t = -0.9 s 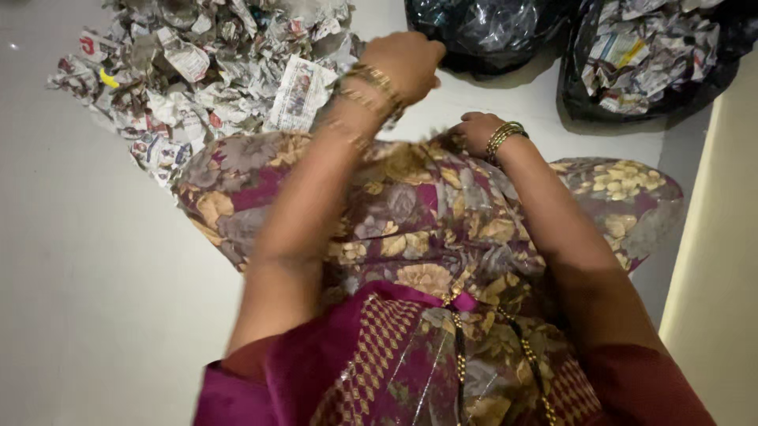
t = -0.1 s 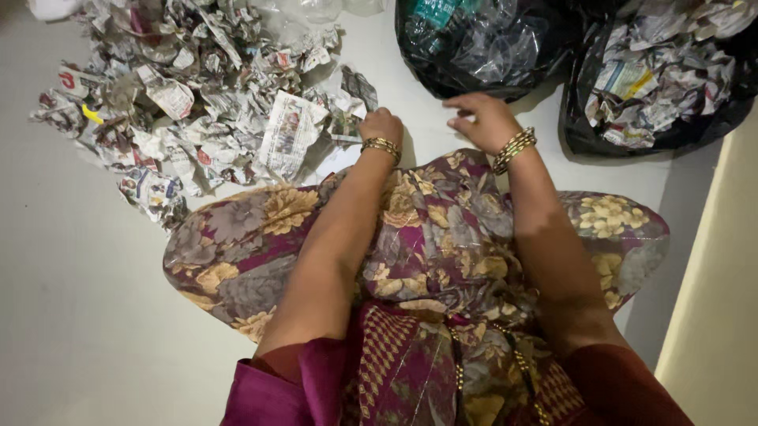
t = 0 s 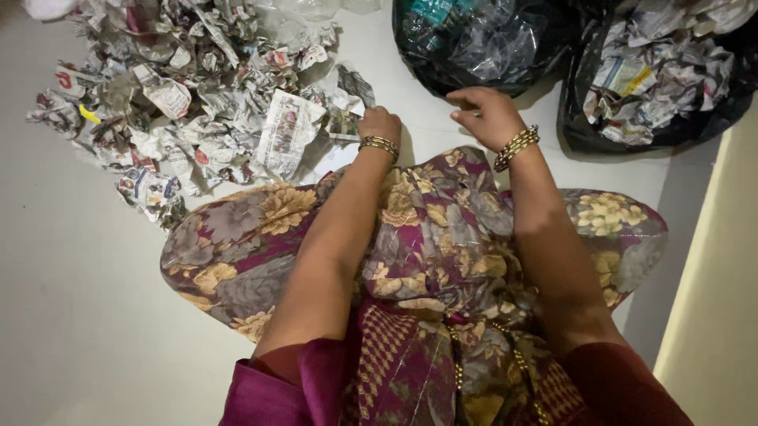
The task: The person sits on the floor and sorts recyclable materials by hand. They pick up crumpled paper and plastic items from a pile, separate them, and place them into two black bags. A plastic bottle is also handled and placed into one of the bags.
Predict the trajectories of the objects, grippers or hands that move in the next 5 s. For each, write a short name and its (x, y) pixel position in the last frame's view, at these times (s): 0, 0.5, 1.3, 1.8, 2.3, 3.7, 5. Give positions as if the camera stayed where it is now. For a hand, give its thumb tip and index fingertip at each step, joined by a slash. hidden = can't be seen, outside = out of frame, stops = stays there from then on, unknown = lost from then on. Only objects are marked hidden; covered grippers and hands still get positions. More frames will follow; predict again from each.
small yellow cup: hidden (464, 83) (496, 82) (481, 78) (468, 84) (468, 84) (465, 94)
left hand: (389, 128)/(387, 124) (460, 100)/(455, 88) (492, 89)/(487, 83) (479, 64)/(483, 56) (457, 49)/(470, 49) (459, 43)/(467, 60) (457, 55)/(461, 70)
right hand: (453, 116)/(451, 97) (478, 100)/(478, 66) (487, 108)/(495, 70) (484, 95)/(482, 80) (463, 107)/(461, 88) (469, 114)/(462, 101) (468, 118)/(462, 112)

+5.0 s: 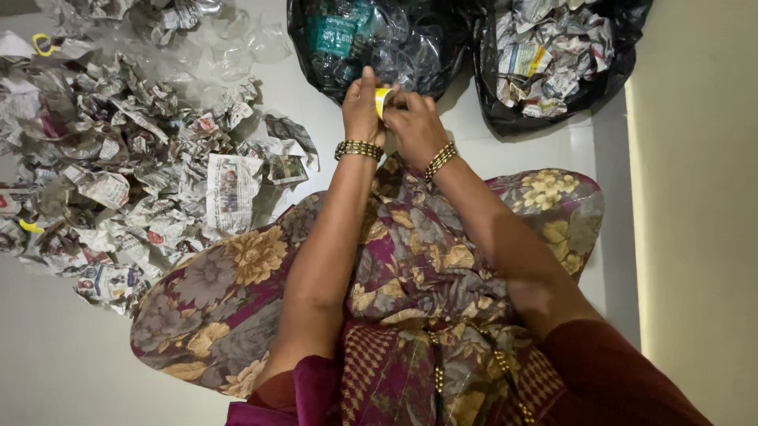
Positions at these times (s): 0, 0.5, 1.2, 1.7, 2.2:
right hand: (392, 123)/(386, 120) (388, 120)/(382, 110) (392, 113)/(385, 102) (388, 119)/(382, 105) (387, 121)/(386, 114)

